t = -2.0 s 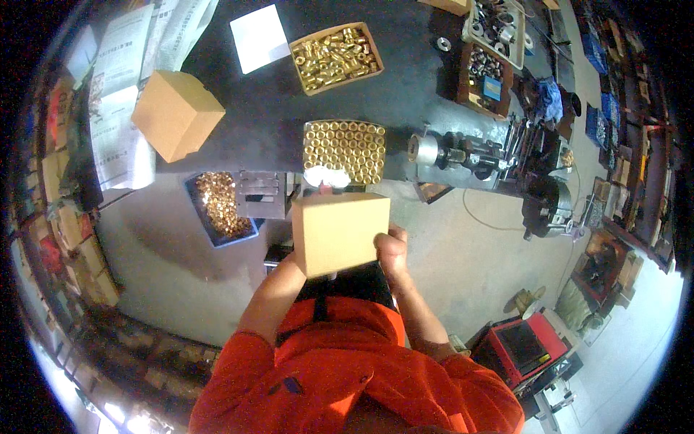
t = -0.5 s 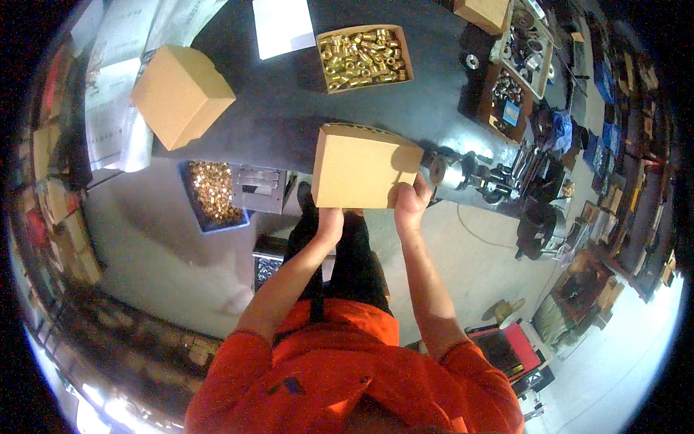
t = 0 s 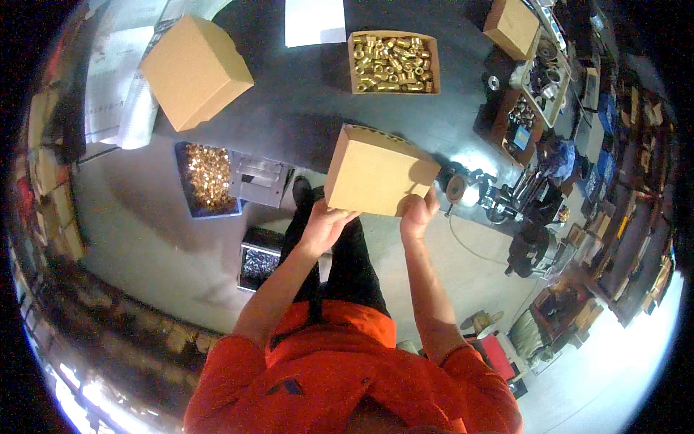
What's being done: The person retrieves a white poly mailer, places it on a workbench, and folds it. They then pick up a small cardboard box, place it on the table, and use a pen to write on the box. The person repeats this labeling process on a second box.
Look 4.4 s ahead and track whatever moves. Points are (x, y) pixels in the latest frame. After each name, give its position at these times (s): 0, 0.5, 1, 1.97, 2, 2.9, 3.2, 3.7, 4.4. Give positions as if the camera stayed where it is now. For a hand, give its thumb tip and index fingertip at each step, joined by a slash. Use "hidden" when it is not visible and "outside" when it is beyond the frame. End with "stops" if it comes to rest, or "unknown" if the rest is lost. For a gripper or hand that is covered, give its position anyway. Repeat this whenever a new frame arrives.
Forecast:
left hand: (346, 203)/(352, 188) (342, 198)/(318, 165) (363, 140)/(360, 120) (362, 138)/(359, 132) (360, 138)/(357, 132) (350, 138)/(344, 126) (360, 133)/(357, 128) stops
right hand: (413, 197)/(414, 175) (407, 199)/(417, 174) (409, 200)/(413, 177) (401, 196)/(409, 169) (400, 197)/(408, 170) (396, 190)/(405, 165) (401, 178)/(417, 146) (392, 172)/(399, 143) (386, 170)/(398, 141)

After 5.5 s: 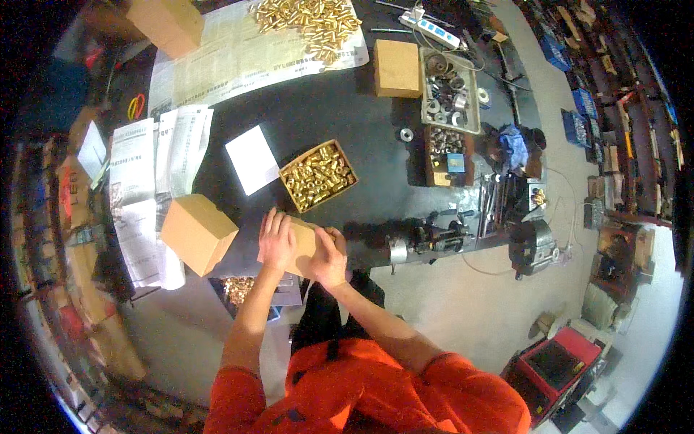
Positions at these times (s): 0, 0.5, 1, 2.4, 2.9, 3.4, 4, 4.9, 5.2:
small brown cardboard box (lid): (304, 248) (307, 250) (303, 250) (303, 250) (309, 248) (299, 251) (284, 249) (317, 261) (316, 267)
wooden chair: hidden hidden hidden hidden (434, 346) (400, 382) (380, 375) (407, 345) hidden
left hand: (288, 227)/(287, 217) (297, 230)/(294, 216) (294, 237)/(289, 224) (294, 234)/(291, 222) (281, 228)/(281, 214) (255, 214)/(255, 201) (242, 221)/(233, 212) (265, 249)/(267, 237) (276, 248)/(277, 232)
right hand: (312, 258)/(321, 232) (408, 308)/(393, 285) (401, 70)/(397, 57) (400, 212)/(396, 211) (444, 234)/(423, 206) (382, 361)/(382, 357) (366, 362)/(366, 363) (402, 335)/(404, 333) (415, 299)/(417, 295)

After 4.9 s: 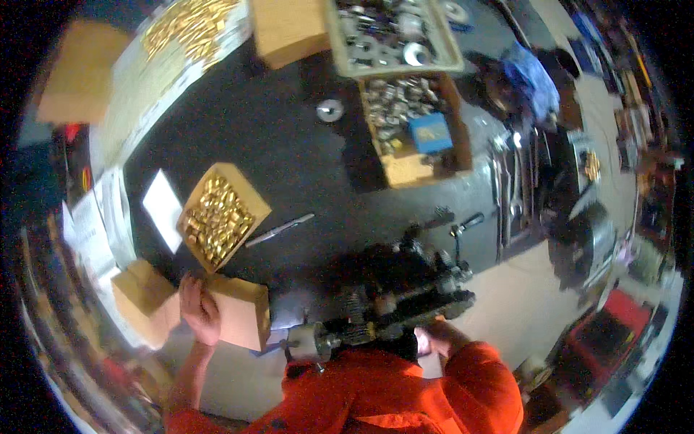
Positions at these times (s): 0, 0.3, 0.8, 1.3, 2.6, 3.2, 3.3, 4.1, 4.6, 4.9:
small brown cardboard box (lid): (235, 310) (234, 318) (229, 328) (246, 343) stops
grey and silver pen: (280, 230) (280, 230) (280, 230) (280, 230) (275, 272) (297, 394) (301, 383) (264, 427) (262, 402) (276, 378)
left hand: (200, 295)/(200, 282) (209, 292)/(204, 276) (201, 300)/(192, 293) (277, 318)/(278, 305) (246, 354)/(245, 343) (296, 380)/(282, 379) (275, 389)/(265, 386) (275, 404)/(276, 391) (271, 387)/(274, 378) (286, 384)/(271, 375)
right hand: (418, 329)/(420, 325) (429, 285)/(431, 280) (393, 328)/(384, 324) (217, 293)/(194, 292) (312, 277)/(299, 268) (333, 374)/(327, 374) (342, 375)/(333, 373) (302, 424)/(258, 419) (294, 391)/(251, 395) (276, 357)/(264, 357)

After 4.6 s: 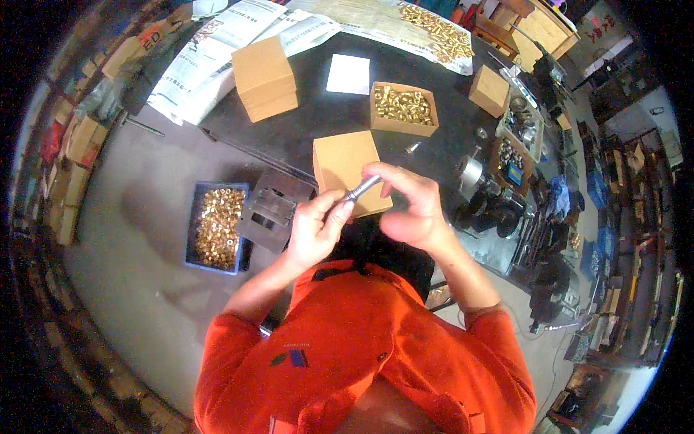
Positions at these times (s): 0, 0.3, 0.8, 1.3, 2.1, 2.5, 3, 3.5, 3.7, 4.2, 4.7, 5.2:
small brown cardboard box (lid): (348, 168) (348, 168) (352, 181) (355, 183) (349, 131) (353, 129) (353, 133) (350, 139) (349, 138) (348, 143) stops
grey and silver pen: (367, 184) (365, 200) (362, 144) (362, 138) (400, 122) (407, 112) (413, 102) (390, 108) (399, 115) (398, 127) (396, 135) (395, 132)
left hand: (349, 203)/(349, 205) (350, 222)/(344, 203) (320, 207)/(340, 183) (331, 197)/(342, 181) (337, 155)/(322, 119) (343, 152)/(327, 120) (345, 153)/(327, 121) (344, 157)/(328, 124) stops
right hand: (383, 216)/(368, 169) (371, 192)/(376, 176) (350, 153)/(352, 135) (352, 146)/(353, 131) (393, 117)/(388, 107) (398, 107)/(394, 99) (418, 108)/(402, 103) (386, 114)/(365, 104) (373, 118)/(361, 114) (363, 126)/(359, 124) (361, 129)/(358, 127) (359, 132)/(357, 129)

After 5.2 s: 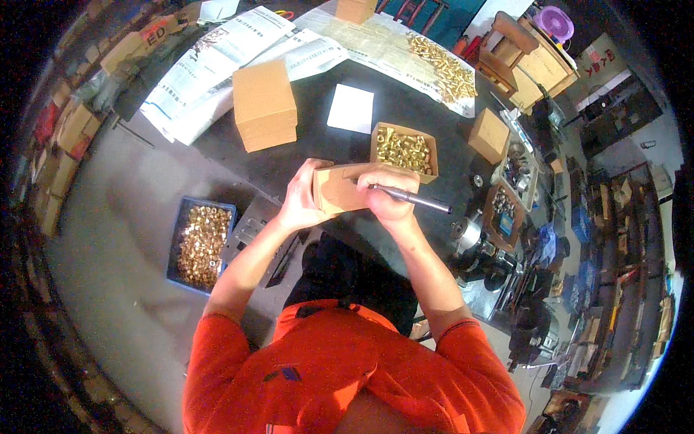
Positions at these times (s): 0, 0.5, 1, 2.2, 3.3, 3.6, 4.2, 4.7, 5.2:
grey and silver pen: (403, 195) (407, 190) (409, 191) (413, 191) (420, 192) (416, 189) (412, 210) stops
right hand: (365, 188)/(362, 183) (371, 184)/(365, 177) (372, 183)/(366, 180) (382, 177)/(374, 175) (390, 172)/(380, 171) (386, 167)/(381, 171) (387, 187)/(378, 190) (372, 193)/(366, 192) (377, 192)/(369, 192)

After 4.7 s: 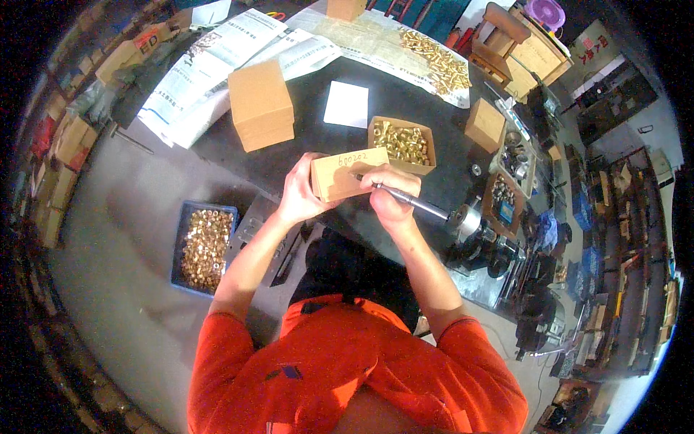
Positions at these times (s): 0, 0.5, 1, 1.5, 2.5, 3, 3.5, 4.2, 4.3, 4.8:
small brown cardboard box (lid): (347, 175) (347, 177) (346, 175) (348, 176) (348, 176) (349, 175) (349, 175) (350, 175) (354, 180) (341, 212)
grey and silver pen: (403, 196) (407, 197) (410, 192) (415, 195) (423, 190) (421, 188) (425, 187) (421, 176) (415, 178) (395, 217)
right hand: (371, 185)/(365, 184) (375, 184)/(367, 184) (383, 183)/(371, 184) (382, 180)/(377, 183) (389, 181)/(382, 179) (390, 179)/(384, 180) (393, 179)/(387, 179) (399, 169)/(400, 150) (400, 170)/(397, 150) (382, 214)/(373, 199)

